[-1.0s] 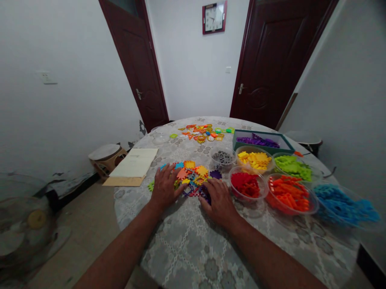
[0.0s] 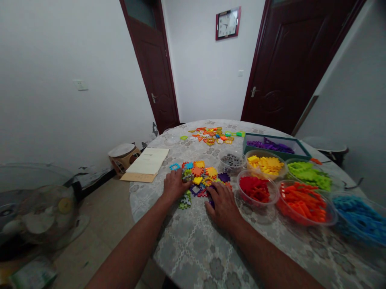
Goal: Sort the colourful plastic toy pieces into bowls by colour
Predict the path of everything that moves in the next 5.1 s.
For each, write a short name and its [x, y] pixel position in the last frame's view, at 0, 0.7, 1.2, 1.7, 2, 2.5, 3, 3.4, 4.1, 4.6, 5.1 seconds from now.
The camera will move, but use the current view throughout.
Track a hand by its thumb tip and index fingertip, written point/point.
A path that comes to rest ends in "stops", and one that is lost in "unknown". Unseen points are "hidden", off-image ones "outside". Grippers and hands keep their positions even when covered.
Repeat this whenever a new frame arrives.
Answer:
pile of mixed-colour gear pieces: [200, 177] [203, 175] [199, 168] stops
lime green gear piece: hidden hidden hidden hidden [189, 164] [214, 174] [214, 177] [223, 175] [316, 160] [305, 169] hidden
lime green gear piece: hidden hidden hidden hidden hidden [209, 172] [209, 175] [209, 177] [217, 180] [218, 181] [219, 183]
grey gear piece: hidden [189, 173] [191, 174] [191, 172] [181, 166] [201, 171] [201, 174] [199, 177] [206, 177] [205, 178] [208, 182]
orange gear piece: hidden hidden hidden hidden [185, 176] [200, 190] [197, 196] [198, 197] [204, 200] [204, 201] [204, 205]
left hand: [190, 181]/[182, 170] [193, 178]/[190, 170] [192, 179]/[193, 172] [197, 178]/[196, 173] [193, 169]/[190, 167] [207, 172]/[211, 173] [207, 177]/[211, 179] [208, 177]/[210, 177] [216, 181]/[213, 185] [217, 182]/[214, 183] [218, 185]/[219, 185]
right hand: [209, 202]/[206, 189] [209, 202]/[206, 189] [209, 198]/[206, 187] [209, 197]/[206, 187] [210, 197]/[206, 187] [222, 185]/[223, 170] [222, 182]/[220, 173] [230, 179]/[228, 170] [328, 162]/[331, 157] [339, 165]/[333, 161] [225, 188]/[224, 179]

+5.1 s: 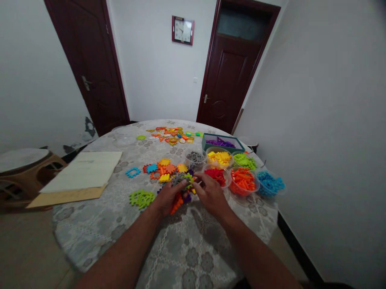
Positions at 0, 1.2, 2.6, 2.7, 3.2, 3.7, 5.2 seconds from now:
lime green gear piece: [188, 181] [248, 151] [243, 160] hidden hidden hidden hidden
grey gear piece: [179, 181] [185, 181] [187, 183] [187, 182] [187, 184] [190, 188] [194, 163]
left hand: [189, 182]/[189, 182] [189, 180]/[189, 182] [189, 183]/[189, 184] [190, 183]/[188, 184] [190, 187]/[189, 185] [194, 191]/[196, 187] [186, 181]/[188, 180]
right hand: [196, 183]/[193, 176] [253, 153]/[251, 150] [256, 157]/[254, 154] [256, 159]/[253, 155] [255, 157]/[251, 153] [198, 188]/[193, 180] [198, 162]/[194, 161]

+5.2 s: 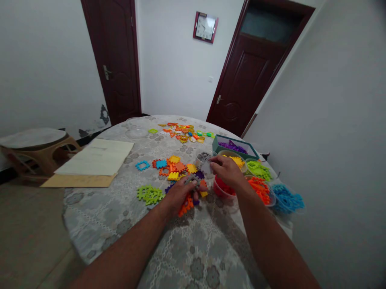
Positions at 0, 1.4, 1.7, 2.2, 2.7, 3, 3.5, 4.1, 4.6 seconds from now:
orange gear piece: [186, 206] [188, 199] [193, 192] [210, 189] [259, 181] [256, 186] hidden hidden hidden
lime green square gear piece: [145, 193] [145, 193] [145, 193] [145, 193] [145, 193] [145, 193] [157, 198] [171, 197] [172, 201]
purple plastic block: hidden [194, 200] [194, 200] [194, 200] [194, 200] [194, 200] [194, 200] [191, 197] [182, 199]
left hand: [198, 183]/[199, 182] [188, 192]/[194, 176] [191, 190]/[193, 169] [200, 184]/[196, 171] [195, 179]/[191, 171] [185, 171]/[181, 167] [168, 204]/[155, 183] [178, 206]/[171, 184] [181, 210]/[177, 188]
right hand: [212, 164]/[207, 162] [220, 154]/[215, 151] [203, 175]/[199, 174] [218, 188]/[215, 187] [269, 179]/[267, 178] [270, 183]/[267, 184] [206, 222]/[200, 202] [192, 204]/[194, 186] [188, 208]/[185, 194]

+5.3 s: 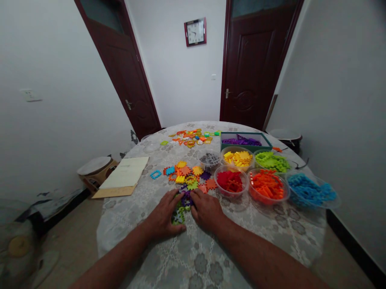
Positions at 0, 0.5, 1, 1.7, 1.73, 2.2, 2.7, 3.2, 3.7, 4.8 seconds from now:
grey gear piece: hidden hidden hidden hidden hidden [161, 188] [190, 175] [196, 167] [201, 158] [198, 159]
lime green triangular piece: hidden hidden hidden hidden hidden hidden [185, 179] [184, 184] [183, 184] [197, 173]
lime green square gear piece: [179, 214] [180, 203] [180, 201] [175, 197] [175, 197] [166, 186] [180, 187] [178, 189] stops
purple plastic block: [188, 198] [188, 196] [189, 195] [198, 199] stops
left hand: [182, 227]/[184, 193] [179, 212]/[182, 194] [184, 208]/[184, 191] [178, 200]/[179, 191] [178, 199]/[178, 190] [169, 189]/[166, 186] [184, 174]/[190, 176] [186, 176]/[188, 174] [187, 174]/[187, 176] [183, 170]/[186, 175]
right hand: [193, 207]/[190, 193] [193, 203]/[190, 193] [195, 200]/[192, 192] [203, 192]/[198, 186] [203, 192]/[198, 186] [205, 194]/[198, 186] [201, 192]/[196, 180] [208, 176]/[203, 171] [209, 155]/[206, 151] [202, 178]/[199, 172]

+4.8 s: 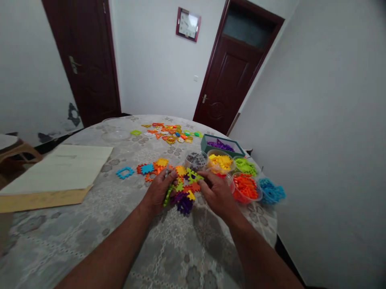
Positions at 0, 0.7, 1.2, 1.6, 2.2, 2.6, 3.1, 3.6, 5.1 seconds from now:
grey triangular piece: [167, 173] hidden hidden hidden [186, 175] [196, 160] hidden hidden hidden
lime green triangular piece: [193, 176] [242, 164] [243, 164] [237, 165] hidden hidden hidden hidden hidden
lime green square gear piece: [168, 194] [176, 193] [176, 193] [174, 195] [170, 199] [173, 195] [179, 189] [212, 179] [244, 166]
left hand: [177, 171]/[176, 177] [180, 173]/[182, 181] [177, 173]/[182, 179] [175, 173]/[185, 180] [176, 174]/[188, 186] [181, 182]/[183, 175] [182, 179]/[176, 172] [180, 175]/[176, 170] [184, 182]/[181, 175]
right hand: [201, 181]/[196, 174] [249, 166]/[245, 162] [249, 161]/[246, 157] [239, 161]/[234, 157] [193, 175]/[188, 176] [204, 157]/[200, 155] [183, 195]/[183, 186] [216, 184]/[213, 170] [213, 180]/[208, 171]

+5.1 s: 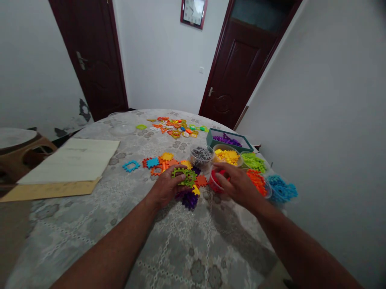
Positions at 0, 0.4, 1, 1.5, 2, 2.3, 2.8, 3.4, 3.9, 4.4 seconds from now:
pile of mixed-colour gear pieces: [171, 165] [171, 165] [171, 165] [171, 165] [171, 165] [171, 165] [171, 165] [171, 165] [171, 165] [180, 171]
lime green toothed frame: [180, 174] [183, 175] [183, 176] [190, 172] [197, 177] [249, 151] [253, 159] hidden hidden hidden
lime green gear piece: [189, 178] [196, 178] [258, 158] [250, 159] hidden hidden hidden hidden hidden hidden
blue toothed square frame: [131, 166] [131, 166] [131, 166] [131, 166] [131, 166] [131, 166] [131, 166] hidden hidden [163, 159]
left hand: [189, 176]/[186, 168] [192, 177]/[189, 171] [192, 178]/[187, 172] [193, 178]/[189, 166] [198, 185]/[194, 171] [192, 176]/[189, 170] [188, 173]/[185, 170] [141, 157]/[139, 154] [152, 162]/[139, 157] [169, 158]/[160, 155]
right hand: [219, 174]/[214, 165] [202, 180]/[198, 172] [266, 158]/[263, 158] [255, 157]/[250, 154] [207, 182]/[202, 172] [256, 150]/[253, 148] [258, 151]/[256, 153] [182, 215]/[173, 207] [185, 207]/[183, 189] [185, 204]/[182, 190]

